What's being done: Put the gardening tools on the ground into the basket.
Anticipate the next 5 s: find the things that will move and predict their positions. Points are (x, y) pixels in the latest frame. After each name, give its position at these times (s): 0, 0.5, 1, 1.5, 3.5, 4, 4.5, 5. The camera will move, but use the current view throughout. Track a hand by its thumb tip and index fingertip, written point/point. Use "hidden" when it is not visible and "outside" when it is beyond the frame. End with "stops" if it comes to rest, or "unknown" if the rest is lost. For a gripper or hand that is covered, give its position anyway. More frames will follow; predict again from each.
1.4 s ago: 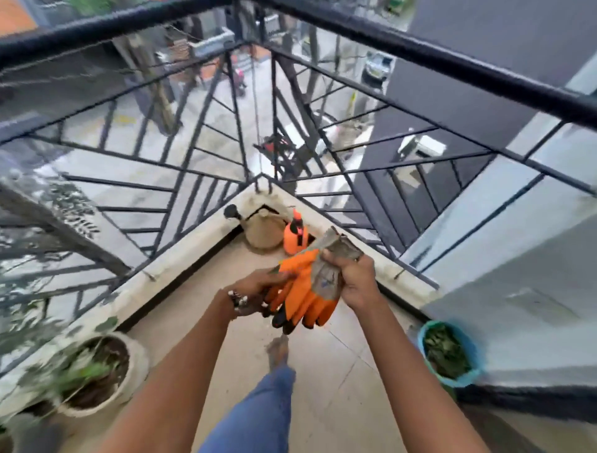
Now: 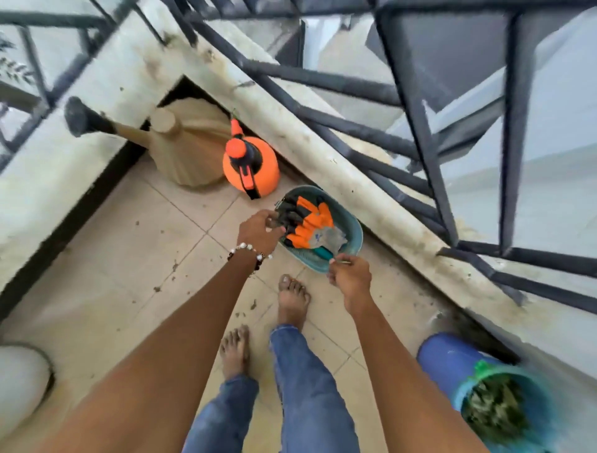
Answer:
small black plastic pot: hidden outside outside outside outside (20, 333) (9, 341) (9, 341)
left hand: (283, 230)/(277, 220) outside unknown
right hand: (330, 263)/(332, 260) (136, 364)/(110, 378) unknown

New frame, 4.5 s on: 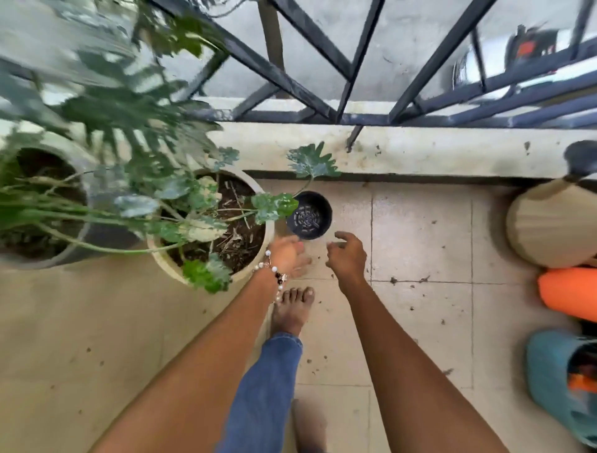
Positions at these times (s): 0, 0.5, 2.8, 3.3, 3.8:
small black plastic pot: outside outside outside (302, 276) (364, 212)
left hand: (298, 248)/(301, 239) outside outside unknown
right hand: (328, 246)/(330, 238) outside outside unknown

